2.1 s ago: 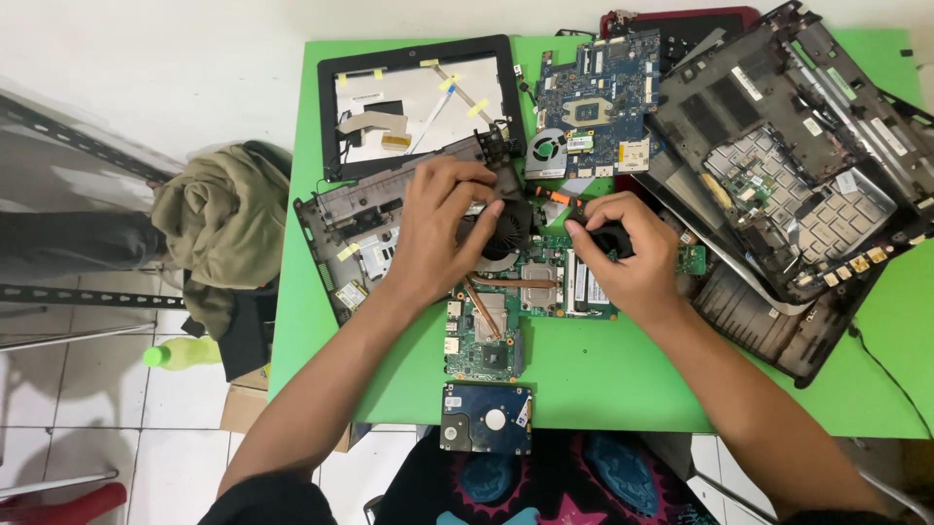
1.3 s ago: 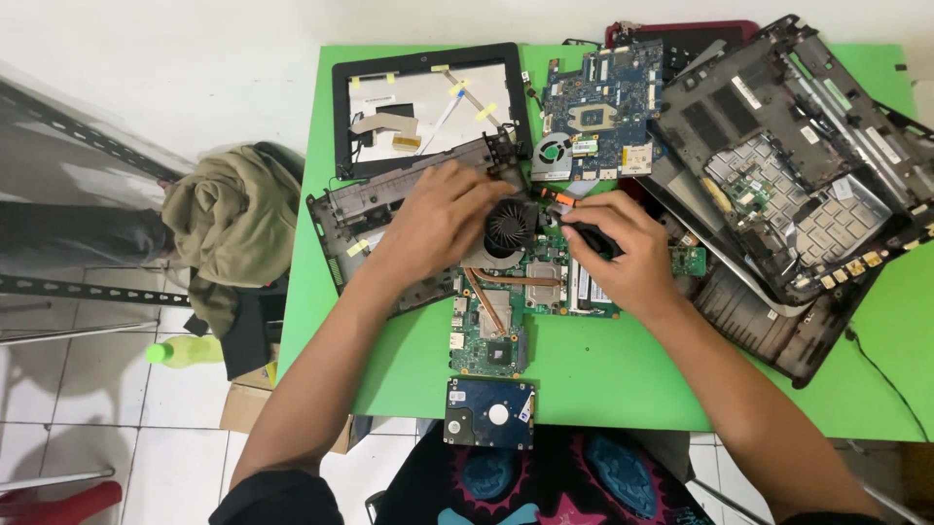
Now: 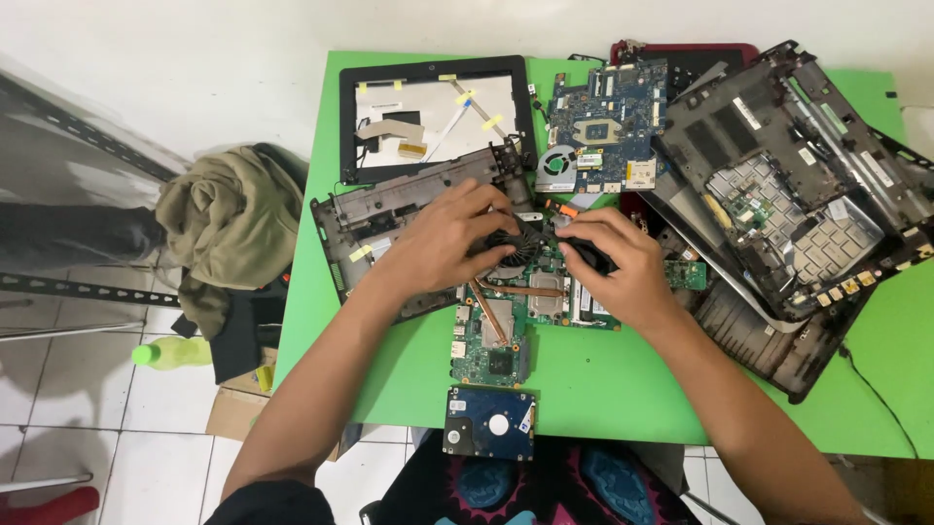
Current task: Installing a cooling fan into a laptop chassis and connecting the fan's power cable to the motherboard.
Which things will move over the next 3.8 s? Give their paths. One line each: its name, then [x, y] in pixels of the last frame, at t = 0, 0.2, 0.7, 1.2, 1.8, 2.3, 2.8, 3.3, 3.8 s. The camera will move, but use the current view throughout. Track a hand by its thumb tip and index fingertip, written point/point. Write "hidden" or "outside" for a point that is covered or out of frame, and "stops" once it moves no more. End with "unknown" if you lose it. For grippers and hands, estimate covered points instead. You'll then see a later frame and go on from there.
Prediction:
black laptop cooling fan: [518, 244] [521, 245] [509, 246] [507, 242] [493, 239] stops
small black hand tool: [590, 255] [582, 261] [547, 264] hidden hidden hidden hidden hidden hidden
right hand: [564, 240]/[556, 231] [553, 249]/[549, 243] [532, 262]/[530, 254] [536, 254]/[529, 256] [521, 263]/[514, 257] [523, 260]/[514, 254] [518, 265]/[506, 253] [519, 262]/[511, 257] [520, 260]/[519, 263]

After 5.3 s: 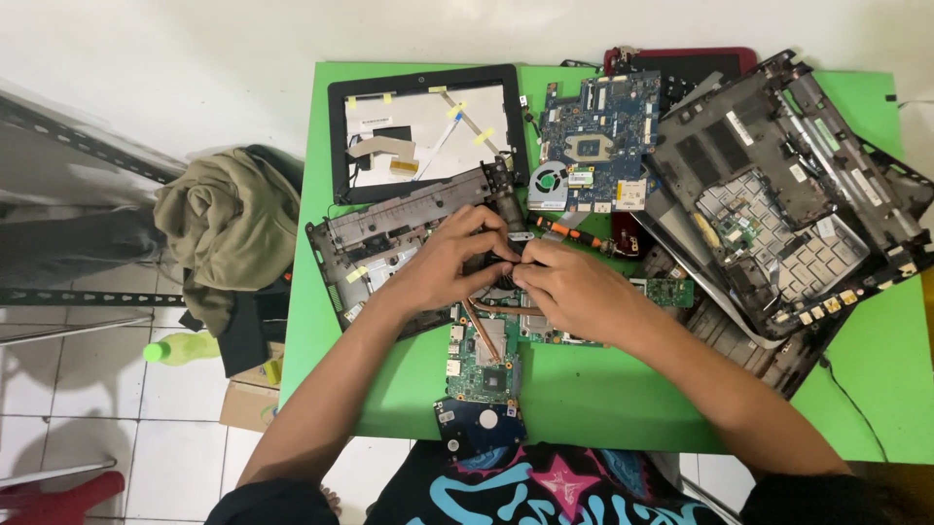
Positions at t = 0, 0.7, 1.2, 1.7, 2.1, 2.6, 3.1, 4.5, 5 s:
black laptop cooling fan: [490, 265] [501, 261] [502, 272] [511, 273] [511, 267] [508, 271] stops
small black hand tool: hidden [551, 277] [562, 264] [560, 287] stops
left hand: [512, 268]/[505, 264] [515, 273]/[493, 262] [493, 248]/[503, 245] [503, 277]/[510, 260] [510, 282]/[502, 262] [502, 256]/[514, 251] [503, 260]/[502, 252] [509, 269]/[509, 255] [515, 286]/[507, 259]
right hand: [522, 283]/[524, 282] [537, 271]/[534, 270] [541, 257]/[537, 252] [546, 292]/[540, 263] stops

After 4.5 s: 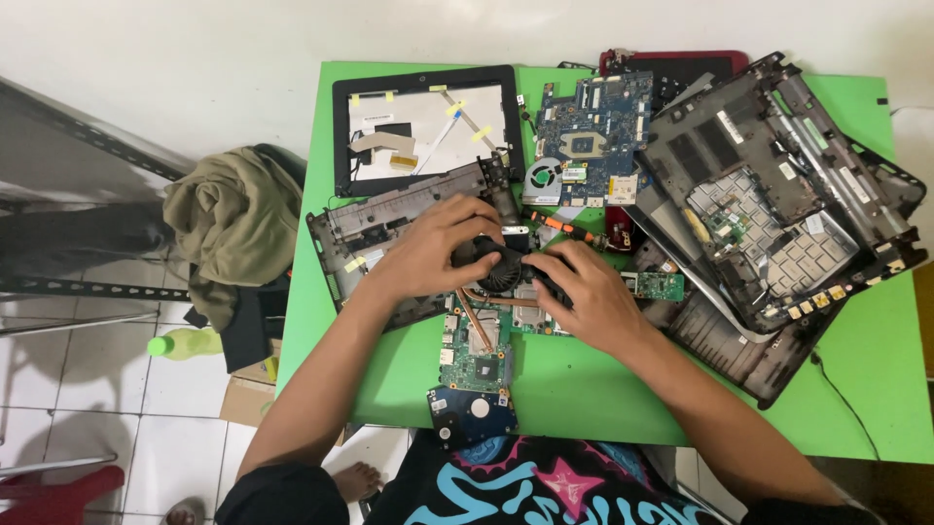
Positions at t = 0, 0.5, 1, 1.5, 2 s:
left hand: [499, 257]/[500, 243] [506, 274]/[498, 247] [503, 283]/[497, 248] [487, 247]/[500, 243] [489, 250]/[500, 241]

